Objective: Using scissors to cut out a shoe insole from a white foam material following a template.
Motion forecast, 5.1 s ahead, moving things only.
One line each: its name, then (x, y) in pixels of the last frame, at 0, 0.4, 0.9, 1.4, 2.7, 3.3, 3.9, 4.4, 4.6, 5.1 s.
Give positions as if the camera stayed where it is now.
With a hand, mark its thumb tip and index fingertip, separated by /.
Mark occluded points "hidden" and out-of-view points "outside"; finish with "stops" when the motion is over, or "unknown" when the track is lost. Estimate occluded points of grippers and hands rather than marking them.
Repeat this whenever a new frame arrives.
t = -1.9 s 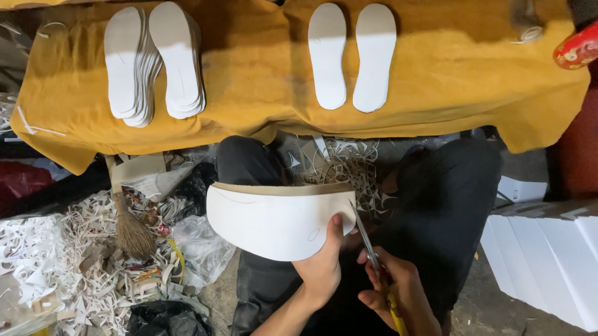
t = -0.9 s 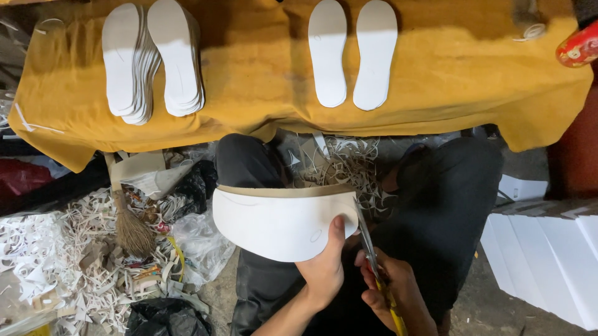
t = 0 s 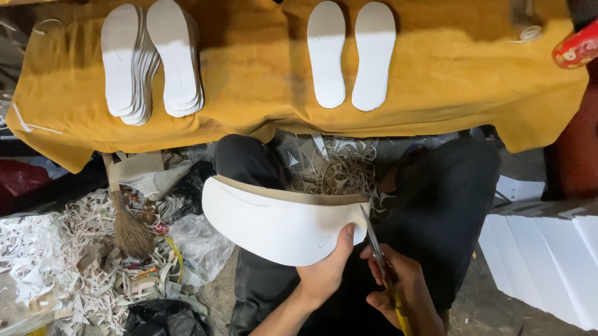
scissors with yellow and red handles: (379, 259) (382, 261) (388, 262) (391, 262) (394, 264) (396, 265) (401, 258) (391, 264) (379, 259) (374, 257)
white foam insole: (283, 224) (287, 222) (293, 216) (286, 203) (299, 188) (306, 189) (296, 184) (267, 168) (306, 191) (312, 196)
left hand: (350, 229)/(346, 214) (348, 235)/(340, 216) (359, 236)/(371, 249) (351, 241)/(340, 214) (334, 218)/(333, 215) (339, 222)/(338, 219) (321, 215)/(314, 188) (293, 192)/(256, 154) (323, 218)/(273, 159) (331, 231)/(296, 179)
right hand: (369, 297)/(363, 262) (370, 299)/(367, 266) (379, 300)/(372, 256) (375, 297)/(384, 272) (376, 293)/(386, 266) (374, 292)/(388, 260) (390, 279)/(384, 265) (395, 294)/(379, 277) (392, 303)/(363, 271) (356, 268)/(356, 263)

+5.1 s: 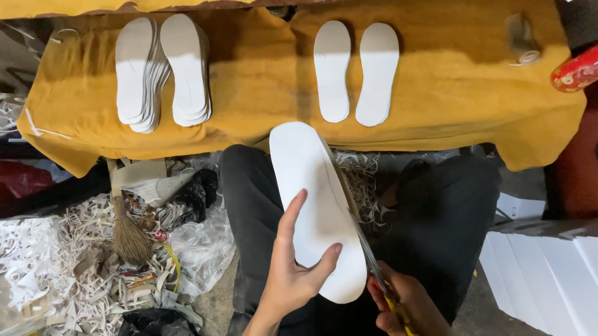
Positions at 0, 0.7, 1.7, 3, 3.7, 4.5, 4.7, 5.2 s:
scissors with yellow and red handles: (377, 273) (377, 277) (374, 280) (377, 281) (378, 282) (367, 285) (367, 282) (370, 279)
white foam insole: (318, 211) (323, 218) (317, 215) (325, 219) (333, 222) (330, 233) (330, 231) (337, 236)
left hand: (335, 246)/(302, 194) (339, 256)/(313, 196) (333, 252)/(303, 193) (341, 256)/(311, 193) (333, 237)/(314, 193) (328, 236)/(319, 205) (328, 236)/(320, 204) (337, 241)/(327, 208)
right hand: (358, 284)/(358, 278) (359, 294)/(369, 295) (376, 312)/(358, 287) (367, 321)/(367, 292) (357, 317)/(370, 300) (357, 301)/(352, 303) (351, 309)/(362, 306) (360, 302)/(356, 287)

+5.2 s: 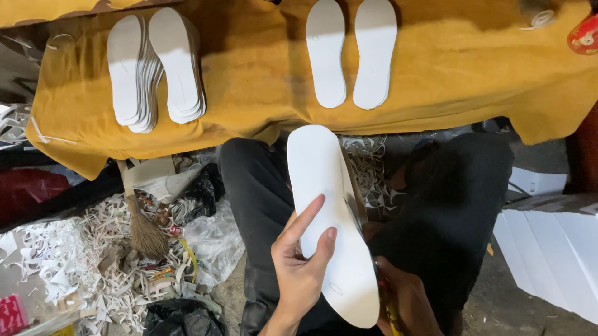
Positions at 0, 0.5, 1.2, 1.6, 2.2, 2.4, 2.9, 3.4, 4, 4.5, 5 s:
scissors with yellow and red handles: (374, 265) (361, 219) (363, 208) (361, 212) (366, 214) (365, 214) (370, 213) (378, 220) (368, 233) (380, 244) (384, 250)
white foam insole: (332, 225) (337, 228) (345, 231) (345, 232) (352, 243) (349, 241) (357, 247) (363, 252) (354, 257) (357, 261) (354, 262)
left hand: (331, 229)/(320, 196) (338, 232)/(325, 199) (349, 235)/(331, 202) (336, 228)/(338, 222) (348, 198)/(344, 199) (345, 196)/(340, 199) (354, 205)/(349, 206) (363, 211)/(355, 212) (339, 191)/(329, 221) (346, 198)/(341, 225) (344, 198)/(343, 222)
right hand: (364, 288)/(360, 273) (361, 278)/(357, 273) (367, 269)/(362, 258) (374, 268)/(361, 276) (368, 275)/(363, 272) (371, 276)/(366, 273) (375, 274)/(370, 272) (379, 273)/(375, 271) (376, 275)/(372, 276) (382, 273)/(373, 272) (387, 275)/(385, 273)

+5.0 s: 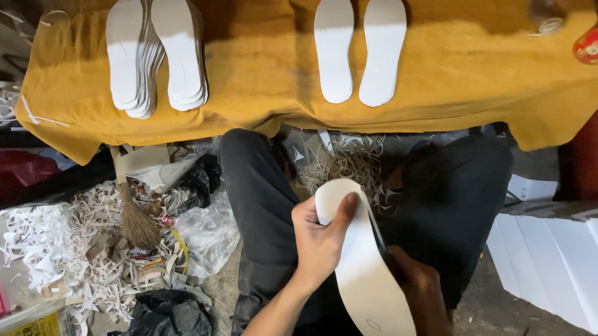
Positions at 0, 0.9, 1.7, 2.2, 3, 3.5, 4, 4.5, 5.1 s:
scissors with yellow and red handles: (384, 250) (399, 254) (408, 201) (409, 151) (436, 134) (436, 128) (443, 121) (459, 120) (471, 118)
white foam insole: (360, 261) (356, 255) (334, 188) (361, 202) (390, 41) (386, 39) (385, 46) (374, 42) (374, 42)
left hand: (353, 197)/(350, 220) (355, 199)/(356, 216) (290, 135)/(293, 125) (329, 216)/(338, 201) (388, 47)/(375, 10) (395, 48)/(372, 23) (406, 24)/outside (485, 22)/(449, 45) outside
right hand: (386, 275)/(385, 273) (407, 272)/(395, 253) (389, 213)/(388, 206) (399, 172)/(416, 177) (431, 140)/(417, 128) (430, 135)/(413, 127) (438, 126)/(418, 122) (460, 121)/(430, 118) (467, 120)/(440, 119)

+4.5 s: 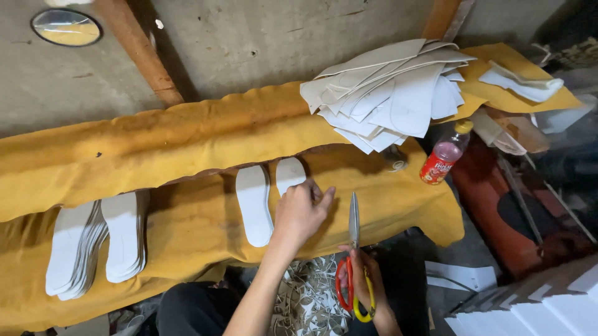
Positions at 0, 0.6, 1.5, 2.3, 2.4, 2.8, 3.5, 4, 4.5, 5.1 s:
scissors with yellow and red handles: (355, 248) (362, 246) (329, 274) outside outside outside outside outside outside outside
white foam piece with squared ends: (374, 58) (381, 51) (288, 315) outside outside outside outside outside outside outside
left hand: (333, 190)/(318, 205) (372, 62)/(380, 50) outside outside outside outside outside outside outside outside
right hand: (353, 250)/(336, 249) (358, 249)/(342, 250) (322, 286)/(309, 279) outside outside outside outside outside outside outside

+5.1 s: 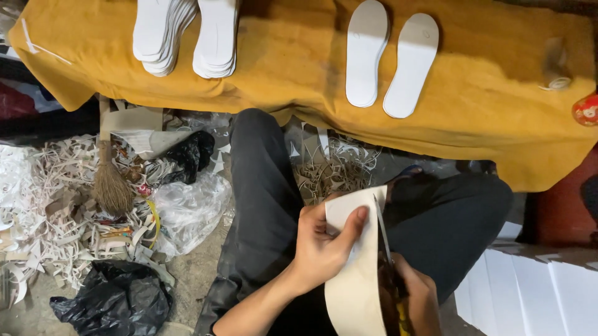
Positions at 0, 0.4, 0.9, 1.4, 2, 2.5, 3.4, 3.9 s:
scissors with yellow and red handles: (391, 261) (393, 267) (395, 271) (404, 272) (408, 272) (412, 274) (410, 260) (383, 259)
white foam piece with squared ends: (355, 266) (354, 267) (345, 266) (338, 264) (329, 265) (324, 261) (310, 240) (308, 222)
left hand: (364, 210)/(347, 231) (364, 209)/(345, 235) (366, 219)/(343, 239) (372, 227)/(360, 241) (371, 234)/(365, 243) (366, 238)/(362, 245) (287, 207)/(300, 220) (357, 210)/(364, 233)
right hand: (379, 275)/(382, 279) (377, 284)/(380, 271) (375, 289)/(384, 273) (385, 297)/(394, 272) (383, 298)/(398, 270) (388, 296)/(407, 279) (386, 284)/(404, 257) (359, 285)/(377, 262)

